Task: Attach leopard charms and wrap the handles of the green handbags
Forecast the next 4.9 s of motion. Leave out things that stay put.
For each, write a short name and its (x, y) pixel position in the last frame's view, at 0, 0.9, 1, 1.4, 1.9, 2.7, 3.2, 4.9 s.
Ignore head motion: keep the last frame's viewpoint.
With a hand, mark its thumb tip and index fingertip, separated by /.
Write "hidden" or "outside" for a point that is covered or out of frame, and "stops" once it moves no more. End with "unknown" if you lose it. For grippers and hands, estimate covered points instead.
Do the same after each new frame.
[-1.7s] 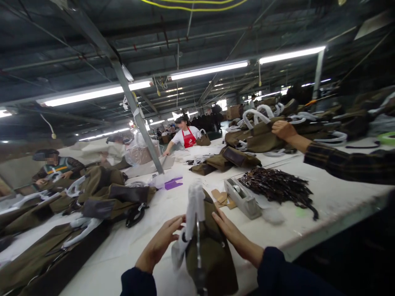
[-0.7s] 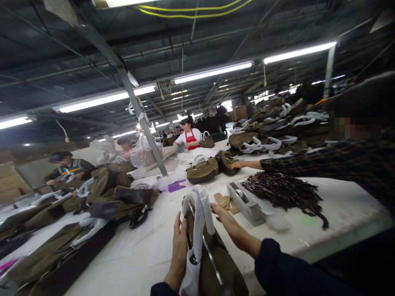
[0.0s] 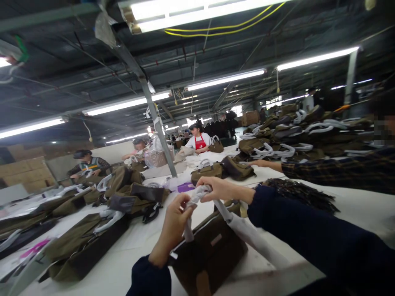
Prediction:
olive green handbag with white-wrapped handles: (207, 251) (215, 249) (214, 249) (215, 249) (219, 247) (225, 249) (218, 240) (214, 245)
left hand: (193, 203)/(191, 204) (202, 210)/(207, 219) (200, 209)/(204, 219) (194, 213)/(201, 228) (199, 216)/(198, 206) (204, 194)/(210, 192) (194, 205)/(190, 203) (190, 201)/(188, 194)
right hand: (203, 201)/(198, 188) (216, 201)/(217, 204) (217, 202)/(218, 205) (222, 205)/(222, 211) (226, 206)/(224, 199) (202, 185)/(201, 180) (207, 196)/(206, 185) unknown

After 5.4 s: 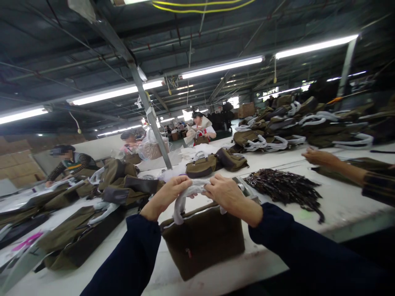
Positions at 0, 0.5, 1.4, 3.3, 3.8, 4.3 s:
olive green handbag with white-wrapped handles: (204, 240) (202, 247) (200, 242) (168, 231) (176, 230) (167, 236)
left hand: (196, 182)/(194, 189) (199, 194)/(199, 191) (186, 221)/(188, 214) (211, 242)/(209, 244) (212, 241)/(211, 251) (212, 241)/(210, 251)
right hand: (204, 193)/(210, 192) (202, 195)/(199, 184) (207, 197)/(209, 192) unknown

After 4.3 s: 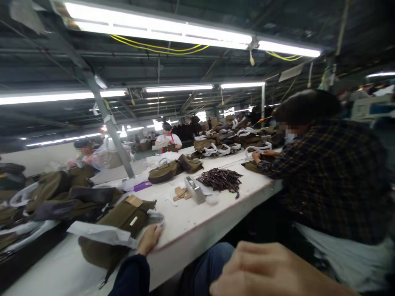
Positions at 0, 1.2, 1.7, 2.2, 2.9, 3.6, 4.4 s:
olive green handbag with white-wrapped handles: (117, 230) (119, 225) hidden hidden (123, 222) stops
white wrapping strip: hidden hidden hidden (162, 191) (161, 251) (159, 249) (155, 249)
right hand: outside (165, 194)/(164, 195) (153, 196)/(155, 195) (163, 194)/(163, 198) (151, 239)/(148, 239) (159, 250)/(166, 258) (154, 249)/(160, 258)

